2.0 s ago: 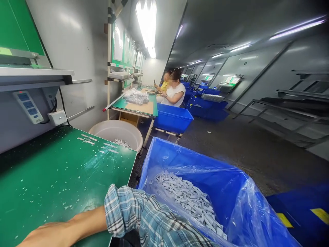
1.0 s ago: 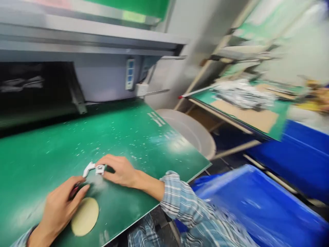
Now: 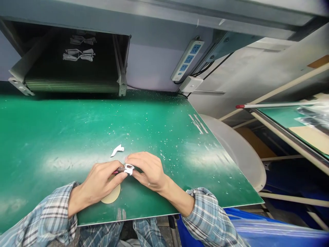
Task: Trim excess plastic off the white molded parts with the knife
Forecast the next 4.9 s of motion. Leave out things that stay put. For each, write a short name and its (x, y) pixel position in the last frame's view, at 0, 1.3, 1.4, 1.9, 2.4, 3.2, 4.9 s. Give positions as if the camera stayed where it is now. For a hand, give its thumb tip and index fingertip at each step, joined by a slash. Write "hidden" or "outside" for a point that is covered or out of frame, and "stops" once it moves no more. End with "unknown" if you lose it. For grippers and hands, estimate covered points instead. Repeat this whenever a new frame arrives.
pink-handled trimming knife: (117, 171) (102, 158) (99, 156) (115, 166) (116, 171) (117, 170) (114, 164)
white molded plastic part: (129, 169) (143, 145) (144, 147) (142, 159) (141, 168) (142, 168) (143, 161)
white molded plastic part: (117, 150) (117, 150) (118, 149) (128, 155) (128, 168) (128, 168) (130, 158)
left hand: (124, 171)/(120, 175) (113, 155)/(111, 151) (110, 153)/(109, 152) (121, 165)/(121, 165) (126, 172)/(116, 177) (126, 172)/(113, 177) (123, 168)/(118, 158)
right hand: (128, 168)/(125, 164) (143, 142)/(140, 137) (145, 141)/(142, 136) (127, 161)/(126, 154) (128, 167)/(126, 163) (128, 167)/(126, 163) (127, 162)/(125, 157)

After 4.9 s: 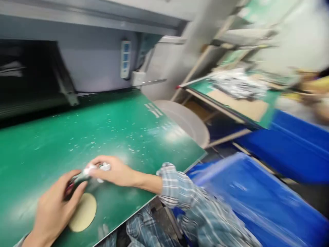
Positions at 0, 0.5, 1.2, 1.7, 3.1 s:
pink-handled trimming knife: (73, 185) (60, 193) (59, 195) (70, 182) (75, 178)
white molded plastic part: (105, 167) (100, 170) (101, 171) hidden (96, 182)
left hand: (83, 186)/(79, 177) (81, 181)/(75, 186) (81, 182)/(73, 192) (75, 182)/(77, 176) (74, 180)/(75, 172)
right hand: (84, 177)/(86, 171) (83, 178)/(85, 174) (83, 181)/(88, 177) (85, 169)/(83, 169) (85, 167)/(82, 169)

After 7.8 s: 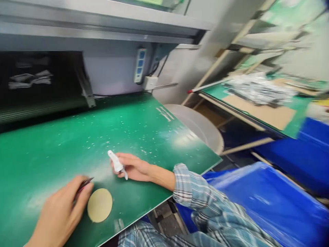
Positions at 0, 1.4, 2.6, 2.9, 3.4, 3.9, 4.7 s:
pink-handled trimming knife: hidden (89, 178) (93, 178) (98, 185) (105, 180) (106, 179) (92, 177)
white molded plastic part: (125, 174) (121, 179) (121, 180) (124, 166) (126, 169) (127, 169) (124, 168)
white molded plastic part: (116, 162) (112, 168) (112, 175) (114, 165) (115, 172) (115, 173) (111, 172)
right hand: (120, 160)/(113, 161) (115, 165)/(110, 168) (113, 167)/(107, 168) (110, 171)/(107, 163) (114, 173)/(108, 170) (114, 173)/(109, 170) (109, 179)/(110, 172)

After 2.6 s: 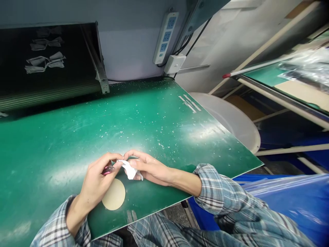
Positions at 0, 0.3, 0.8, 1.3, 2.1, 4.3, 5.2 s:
pink-handled trimming knife: (108, 169) (113, 177) (120, 171) (121, 171) (107, 168) hidden hidden
white molded plastic part: (139, 176) (142, 160) (145, 164) (146, 164) (142, 163) (143, 159) (143, 160)
white molded plastic part: (128, 169) (130, 158) (131, 166) (132, 167) (127, 165) hidden hidden
left hand: (118, 161)/(120, 157) (123, 166)/(120, 165) (128, 171)/(119, 176) (129, 171)/(119, 178) (119, 161)/(123, 161) unknown
right hand: (131, 161)/(123, 160) (127, 164)/(123, 155) (131, 167)/(124, 162) (130, 166)/(125, 163) (125, 173)/(126, 164) (131, 151)/(130, 152) unknown

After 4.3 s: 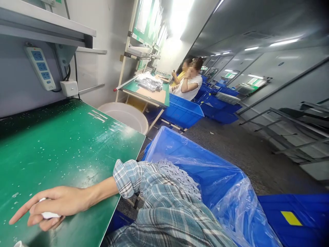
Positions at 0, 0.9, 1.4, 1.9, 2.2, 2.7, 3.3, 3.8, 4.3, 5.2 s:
white molded plastic part: (50, 213) (51, 214) (51, 214) (54, 210) (52, 220) (48, 238) outside outside hidden hidden
white molded plastic part: hidden hidden (31, 246) (33, 242) outside (30, 240) outside outside outside outside

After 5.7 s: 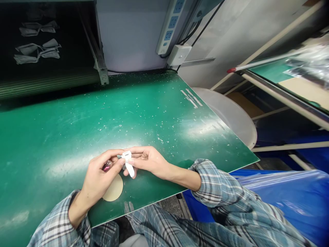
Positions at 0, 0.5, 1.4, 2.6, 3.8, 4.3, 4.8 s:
pink-handled trimming knife: (107, 165) (106, 162) (121, 156) (100, 160) (101, 161) (106, 162) (112, 170)
white molded plastic part: (129, 163) (129, 161) (131, 150) (120, 157) (125, 153) stops
left hand: (124, 159)/(126, 154) (118, 157)/(120, 148) (121, 161)/(123, 152) (115, 154)/(117, 151) (125, 163)/(113, 155) (125, 165)/(116, 161) (124, 167)/(112, 179)
right hand: (128, 162)/(117, 154) (131, 156)/(120, 152) (133, 146)/(126, 140) (130, 154)/(123, 152) (130, 154)/(123, 149) (130, 157)/(124, 152) (131, 157)/(126, 151)

